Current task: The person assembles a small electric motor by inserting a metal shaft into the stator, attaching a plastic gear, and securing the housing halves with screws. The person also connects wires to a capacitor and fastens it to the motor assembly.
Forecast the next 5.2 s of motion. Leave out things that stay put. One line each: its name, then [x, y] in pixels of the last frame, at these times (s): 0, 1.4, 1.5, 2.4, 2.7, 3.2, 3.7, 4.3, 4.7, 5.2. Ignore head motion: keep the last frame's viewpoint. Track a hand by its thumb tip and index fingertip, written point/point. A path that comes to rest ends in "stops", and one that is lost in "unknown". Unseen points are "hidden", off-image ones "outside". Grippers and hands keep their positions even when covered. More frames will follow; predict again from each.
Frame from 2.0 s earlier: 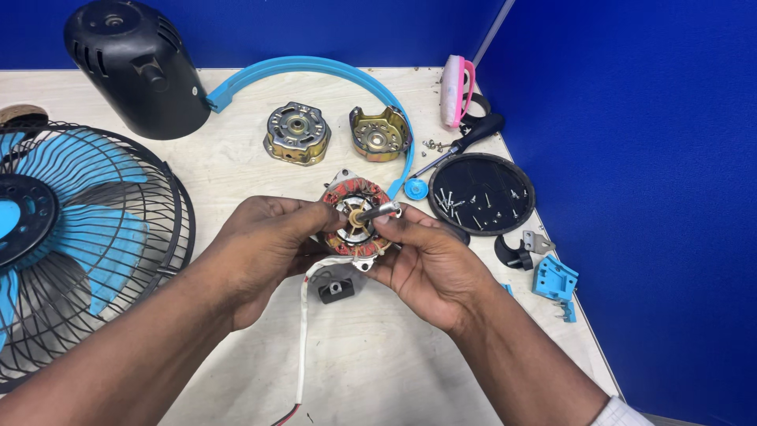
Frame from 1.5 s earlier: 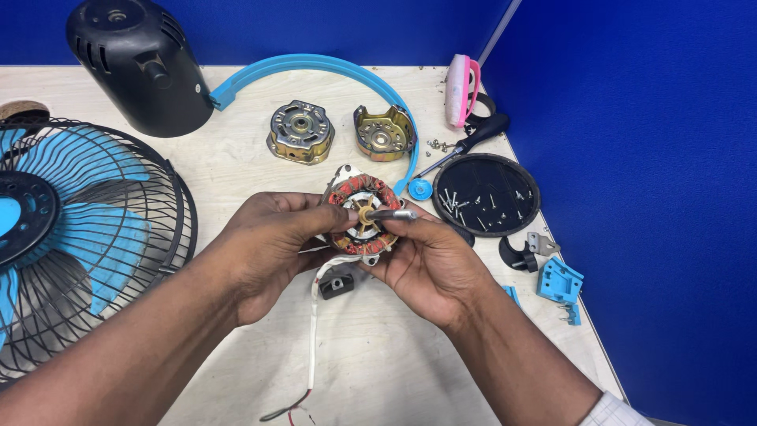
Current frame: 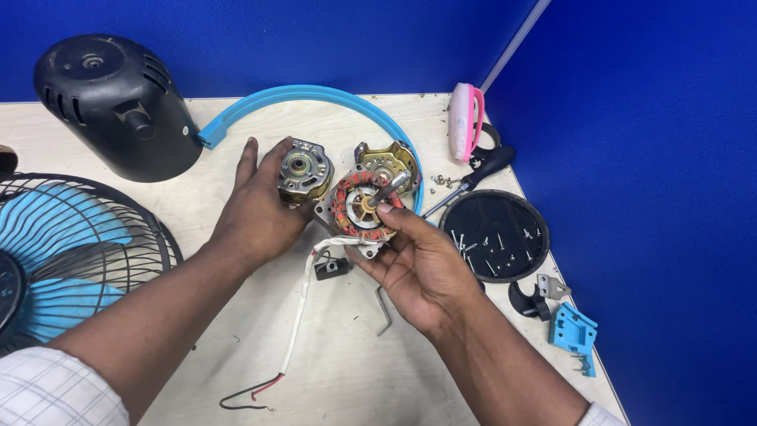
motor stator with red windings, shaft and white cable: [362, 208] [416, 194] [417, 190] [365, 201] [363, 210] [363, 217] [360, 224] [343, 230] [341, 241] [343, 243]
brass-colored motor housing half: [303, 170] [348, 210] [347, 210] [318, 222] [317, 242] [312, 236] [311, 236] [288, 242] [282, 246] [297, 261]
small black capacitor: [332, 267] [332, 267] [332, 267] [349, 306] [366, 323] [328, 318] [340, 320] [343, 331] [348, 345] [355, 360]
left hand: [312, 207]/[283, 140] [312, 185]/[354, 201] [313, 184]/[352, 202] [293, 199]/[333, 236] [295, 205]/[330, 248] [292, 201]/[325, 241] [291, 216]/[338, 239] [308, 249]/[329, 239] [299, 251]/[334, 228] [273, 233]/[300, 182]
right hand: [383, 208]/[371, 203] [448, 214]/[433, 206] [447, 213]/[427, 203] [402, 207]/[381, 211] [397, 207]/[375, 213] [401, 224]/[382, 228] [398, 233]/[378, 236] [376, 230]/[363, 220] [379, 250]/[353, 208] [394, 234]/[363, 197]

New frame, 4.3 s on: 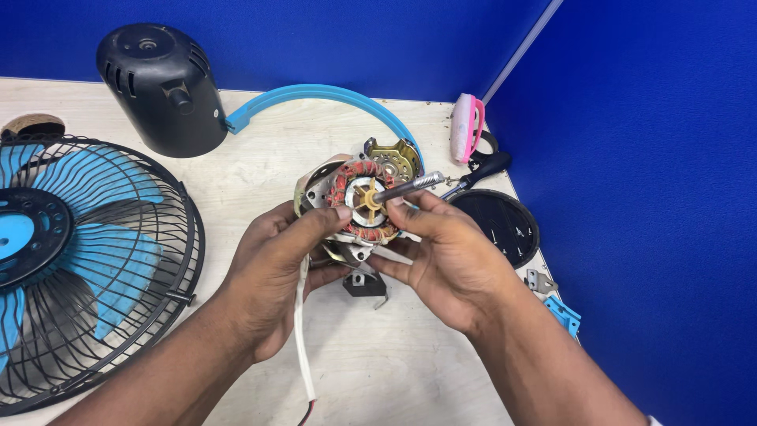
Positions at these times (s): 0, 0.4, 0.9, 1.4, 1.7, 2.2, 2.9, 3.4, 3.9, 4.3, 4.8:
motor stator with red windings, shaft and white cable: [367, 202] [365, 209] [368, 209] [374, 201] [371, 207] [367, 215] [345, 219] [347, 228] [347, 232] [343, 243] [338, 256]
brass-colored motor housing half: [322, 204] [319, 202] [332, 214] [334, 216] [335, 221] [340, 234] [338, 259] [339, 267] [338, 270] [333, 277] [328, 287]
small black capacitor: [365, 285] [372, 292] [379, 303] [374, 310] [369, 312] [374, 310] [349, 309] [348, 319] [336, 316] [326, 337] [321, 350]
left hand: [338, 210]/[352, 213] [334, 206]/[357, 201] [313, 189]/[331, 158] [313, 208]/[344, 151] [307, 212]/[337, 159] [306, 204]/[341, 164] [316, 207]/[343, 207] [328, 218]/[344, 211] [327, 220]/[344, 213] [327, 225]/[337, 239] [320, 231]/[335, 265]
right hand: [395, 203]/[382, 198] [400, 214]/[375, 185] [415, 198]/[386, 174] [451, 186]/[392, 177] [442, 197]/[382, 184] [430, 201]/[383, 185] [404, 200]/[364, 206] [385, 224]/[368, 218] [377, 230]/[368, 220] [370, 248]/[385, 217] [339, 304]/[351, 239]

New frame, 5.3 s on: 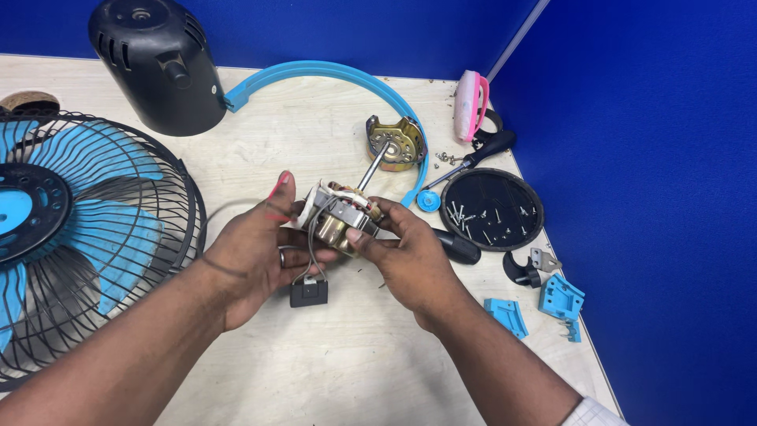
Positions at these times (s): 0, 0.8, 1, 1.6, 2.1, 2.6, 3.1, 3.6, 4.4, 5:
motor stator with red windings, shaft and white cable: [348, 212] [345, 210] [343, 208] [347, 210] [345, 238] [341, 223] [327, 220] [298, 220] [325, 256] [317, 234]
brass-colored motor housing half: [335, 232] [330, 231] [330, 228] [331, 230] [335, 260] [326, 233] [309, 218] [271, 207] [309, 231] [301, 253]
small black capacitor: [309, 292] [274, 202] [264, 176] [276, 150] [294, 215] hidden hidden hidden [340, 200] [379, 211]
left hand: [287, 170]/[324, 221] [304, 210]/[302, 192] [303, 181]/[297, 161] [300, 154]/[280, 150] [345, 211]/[274, 185] [374, 247]/[306, 217] [357, 245]/[299, 192] [313, 210]/[279, 188] [308, 241]/[324, 211] [298, 213]/[308, 188]
right hand: [350, 236]/[366, 205] [359, 232]/[365, 226] [367, 223]/[384, 195] [356, 168]/[346, 169] [341, 192]/[352, 176] [365, 193]/[351, 187] [355, 202]/[356, 199] [361, 204]/[359, 214] [362, 200]/[351, 194] [375, 196]/[369, 191]

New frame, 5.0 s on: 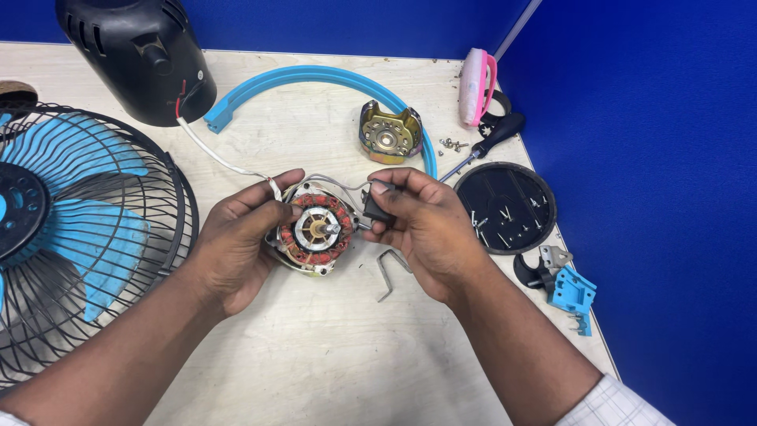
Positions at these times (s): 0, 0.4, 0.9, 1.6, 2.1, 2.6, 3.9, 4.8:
motor stator with red windings, shaft and white cable: [316, 227] [315, 222] [313, 218] [318, 220] [322, 225] [320, 223] [349, 243] [342, 219]
brass-colored motor housing half: [299, 247] [300, 246] [299, 242] [305, 247] [304, 250] [303, 250] [335, 223] [316, 203]
small black capacitor: [380, 204] [348, 226] [341, 231] [365, 211] [370, 204] [362, 209] hidden hidden
left hand: [294, 207]/[306, 179] [294, 203]/[300, 182] [298, 195]/[304, 180] [296, 200]/[304, 182] [302, 207]/[303, 187] [271, 184]/[307, 192] [346, 268]/[349, 195] [334, 215]/[332, 169]
right hand: [376, 188]/[369, 182] [353, 211]/[356, 202] [343, 222]/[345, 215] [373, 204]/[365, 200] [389, 189]/[370, 200] [371, 200]/[360, 205] [377, 214]/[367, 218] [406, 205]/[411, 208]

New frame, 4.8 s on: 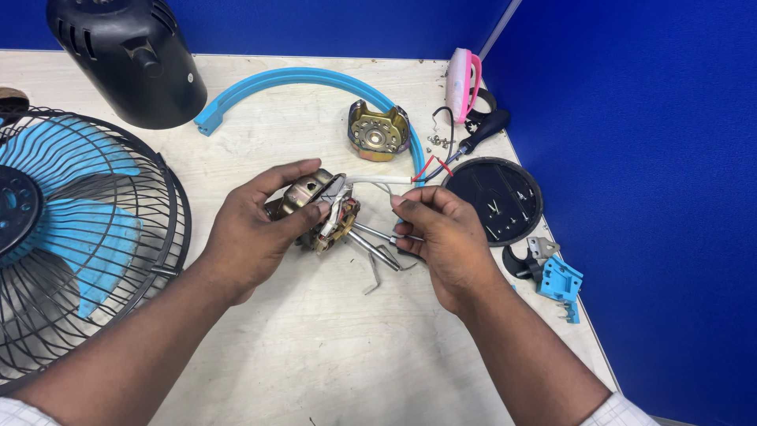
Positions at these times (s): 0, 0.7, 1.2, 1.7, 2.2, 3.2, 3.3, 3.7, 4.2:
motor stator with red windings, shaft and white cable: [332, 214] [331, 215] [330, 213] [322, 212] [297, 199] [305, 218] stops
brass-colored motor housing half: [306, 199] [305, 203] [304, 204] [293, 202] [287, 223] [294, 246] stops
small black capacitor: hidden [386, 210] [373, 202] [374, 183] [355, 189] [360, 205] [361, 207] [354, 208] [352, 204]
left hand: [324, 209]/[322, 166] [342, 256]/[322, 160] [337, 251]/[321, 160] [317, 250]/[305, 164] [272, 188]/[283, 188] [287, 192]/[300, 212] [290, 194]/[299, 217] stops
right hand: [394, 199]/[400, 202] [406, 195]/[383, 200] [383, 202]/[375, 177] [374, 196]/[376, 173] [362, 181]/[359, 175] [370, 185]/[355, 194] [372, 185]/[355, 198] [356, 184]/[345, 197] [353, 195]/[347, 200]

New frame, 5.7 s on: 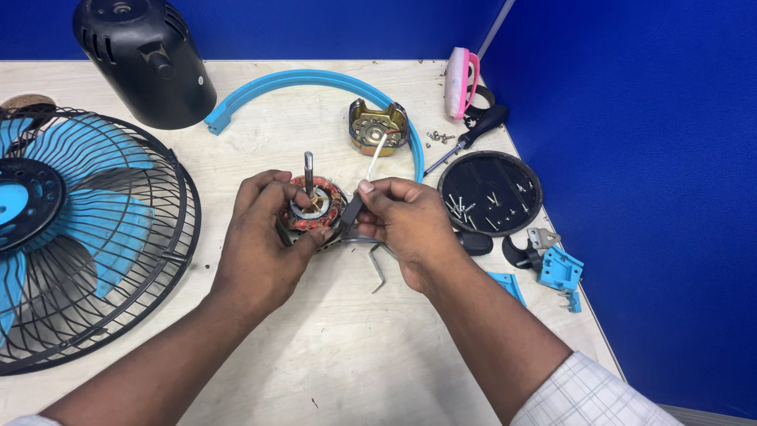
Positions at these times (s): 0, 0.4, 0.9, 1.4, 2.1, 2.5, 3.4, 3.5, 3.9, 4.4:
motor stator with red windings, shaft and white cable: [311, 206] [315, 207] [316, 204] [316, 204] [318, 212] [321, 212] [322, 205] [323, 205] [321, 202] [327, 203]
brass-colored motor housing half: [305, 234] [310, 240] [318, 236] [318, 236] [321, 242] [324, 243] [311, 235] [311, 236] [312, 235] [320, 236]
small black capacitor: [351, 212] [325, 260] [321, 257] [312, 248] [364, 211] [351, 217] [355, 227] [354, 227] [360, 228] [366, 221]
left hand: [327, 233]/[305, 204] [317, 248]/[319, 211] [325, 280]/[287, 230] [312, 262]/[295, 238] [319, 239]/[282, 212] [316, 235]/[309, 193] [345, 248]/[303, 180] [342, 247]/[305, 182] [335, 241]/[297, 183] [345, 245]/[302, 191]
right hand: [361, 187]/[355, 198] [362, 222]/[355, 213] [349, 252]/[350, 241] [343, 254]/[347, 247] [372, 220]/[373, 209] [362, 224]/[351, 206] [363, 232]/[368, 234] [360, 232]/[365, 236] [367, 226]/[368, 238] [375, 220]/[375, 231]

